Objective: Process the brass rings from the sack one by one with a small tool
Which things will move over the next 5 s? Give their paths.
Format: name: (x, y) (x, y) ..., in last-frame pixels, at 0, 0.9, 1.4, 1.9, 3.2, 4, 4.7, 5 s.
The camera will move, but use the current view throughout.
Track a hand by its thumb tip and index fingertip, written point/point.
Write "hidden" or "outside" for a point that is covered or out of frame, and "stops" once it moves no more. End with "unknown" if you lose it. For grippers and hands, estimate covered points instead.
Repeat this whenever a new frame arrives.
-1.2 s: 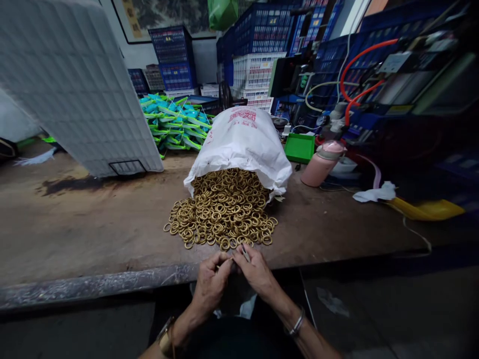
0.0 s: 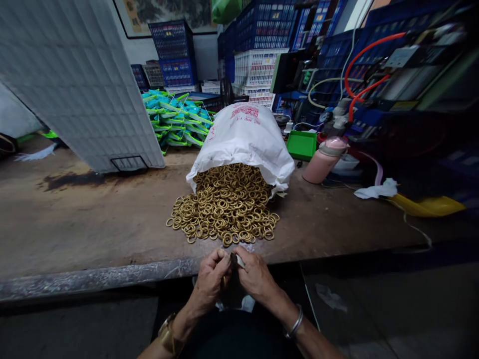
small white-handled cutter: (239, 260) (266, 267) (245, 270) (223, 274) (227, 217) (234, 243) (231, 248) (227, 257)
brass ring: hidden hidden hidden hidden (196, 209) (218, 255) stops
left hand: (230, 256)/(227, 265) (229, 276)/(231, 278) unknown
right hand: (239, 263)/(232, 264) (242, 263)/(242, 274) unknown

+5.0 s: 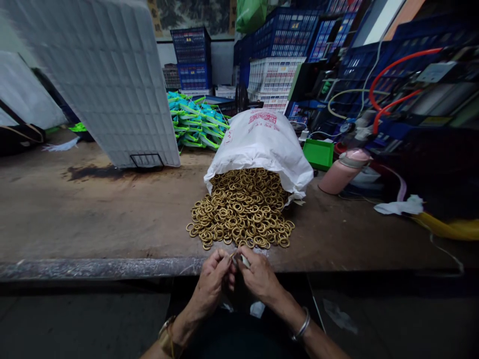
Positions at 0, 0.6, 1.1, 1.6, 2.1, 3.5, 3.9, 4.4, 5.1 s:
small white-handled cutter: (243, 259) (237, 261) (241, 243) (232, 234) (239, 228) (250, 208) (245, 218) (248, 238) (237, 273)
brass ring: (234, 256) (230, 261) (228, 263) (215, 269) hidden hidden hidden hidden hidden
brass ring: hidden hidden hidden hidden hidden (230, 208) (233, 221) (233, 244) (230, 270)
left hand: (230, 256)/(230, 263) (231, 257)/(229, 268) (228, 260)/(230, 267) (216, 250)/(219, 260) (226, 234)/(225, 233) (231, 209)/(231, 212) (233, 221)/(235, 229) (230, 245)/(233, 256) (231, 266)/(230, 276)
right hand: (239, 258)/(236, 262) (242, 267)/(233, 264) (249, 247)/(242, 240) (242, 238)/(238, 226) (240, 229)/(237, 228) (239, 202)/(238, 211) (234, 213)/(238, 224) (235, 237)/(238, 249) (241, 275)/(234, 274)

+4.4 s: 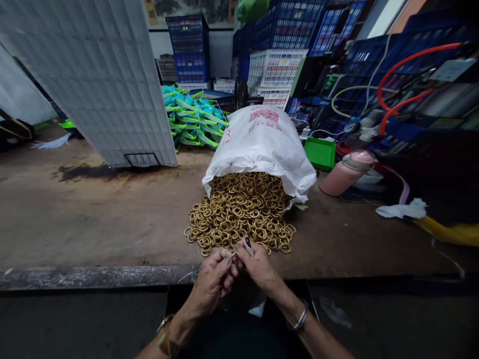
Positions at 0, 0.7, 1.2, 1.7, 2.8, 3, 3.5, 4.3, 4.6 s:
small white-handled cutter: (249, 247) (237, 283) (241, 280) (246, 255) (245, 252) (248, 252) (242, 249) (237, 252) (235, 254)
brass ring: (233, 254) (229, 282) (233, 288) (223, 286) hidden hidden hidden hidden hidden
left hand: (230, 256)/(233, 268) (231, 278)/(230, 288) (232, 290)/(232, 305) (227, 277)/(229, 276) (227, 244)/(226, 250) (224, 240)/(223, 246) (231, 245)/(228, 247) (229, 246)/(228, 254) (230, 248)/(228, 256)
right hand: (235, 246)/(238, 259) (241, 285)/(233, 284) (254, 283)/(243, 277) (249, 258)/(247, 253) (237, 249)/(234, 252) (239, 245)/(235, 246) (237, 247)/(234, 248) (239, 255)/(233, 254) (241, 260)/(233, 253)

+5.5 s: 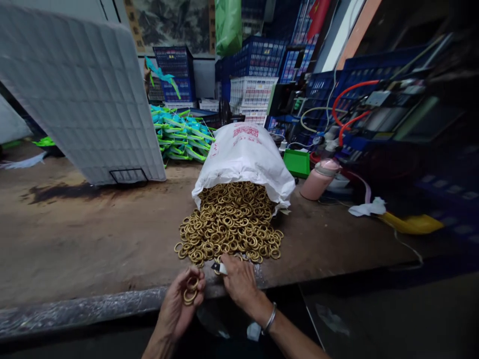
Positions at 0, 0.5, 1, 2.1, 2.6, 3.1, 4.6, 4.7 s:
small white-handled cutter: (220, 267) (235, 258) (231, 259) (229, 264) (220, 274) (221, 270) (223, 277) (224, 277)
brass ring: hidden (215, 259) (217, 263) (217, 271) (183, 287) hidden hidden hidden
left hand: (193, 269)/(197, 271) (212, 260)/(211, 256) (218, 267)/(219, 274) (216, 275)/(215, 287) (187, 267)/(191, 265) (202, 273)/(202, 275) (215, 277)/(212, 288) (217, 280)/(214, 291)
right hand: (230, 273)/(222, 266) (224, 255)/(226, 264) (220, 258)/(225, 269) (236, 269)/(228, 264) (224, 278)/(220, 267) (225, 273)/(223, 267) (229, 283)/(218, 276) (234, 279)/(224, 273)

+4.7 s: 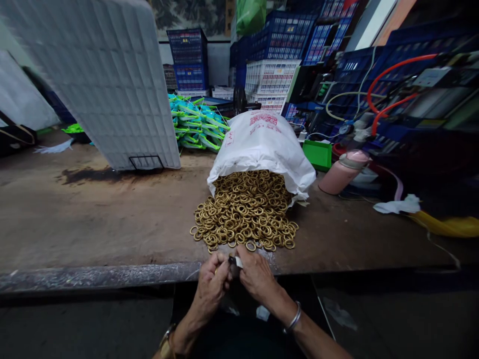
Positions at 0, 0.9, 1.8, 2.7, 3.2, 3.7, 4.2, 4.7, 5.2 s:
small white-handled cutter: (237, 261) (243, 253) (247, 254) (244, 256) (250, 242) (241, 238) (243, 245) (246, 240) (249, 240)
brass ring: (230, 260) (218, 273) hidden hidden hidden hidden hidden hidden hidden
handful of brass rings: hidden (215, 280) hidden hidden (228, 282) (219, 268) hidden hidden hidden
left hand: (232, 262)/(229, 272) (222, 256)/(223, 261) (235, 261)/(237, 263) (242, 250)/(237, 259) (234, 258)/(235, 267) (225, 249)/(228, 248) (230, 239)/(230, 245) (234, 244)/(235, 249) (233, 244)/(230, 254)
right hand: (247, 263)/(237, 257) (246, 256)/(245, 252) (236, 250)/(240, 256) (250, 260)/(240, 256) (258, 246)/(251, 241) (250, 241)/(244, 237) (249, 251)/(239, 243) (236, 237)/(239, 247) (238, 235)/(238, 245)

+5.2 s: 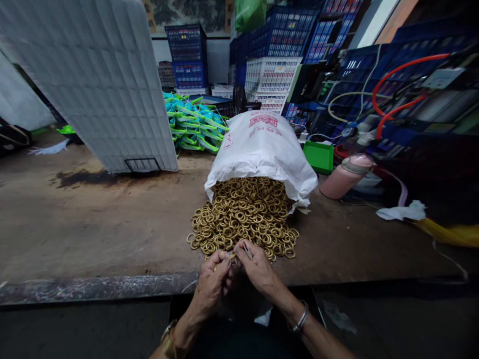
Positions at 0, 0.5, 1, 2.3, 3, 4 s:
small white-handled cutter: (248, 251) (238, 260) (234, 260) (224, 232) (237, 240) (244, 247)
brass ring: hidden hidden hidden hidden (227, 241) (228, 254)
left hand: (230, 257)/(228, 266) (231, 256)/(227, 265) (231, 258)/(228, 267) (209, 252)/(212, 256) (227, 242)/(227, 241) (231, 258)/(235, 258)
right hand: (236, 247)/(236, 257) (244, 267)/(233, 262) (243, 265)/(234, 262) (233, 231)/(227, 230) (234, 241)/(231, 243) (230, 248)/(233, 259)

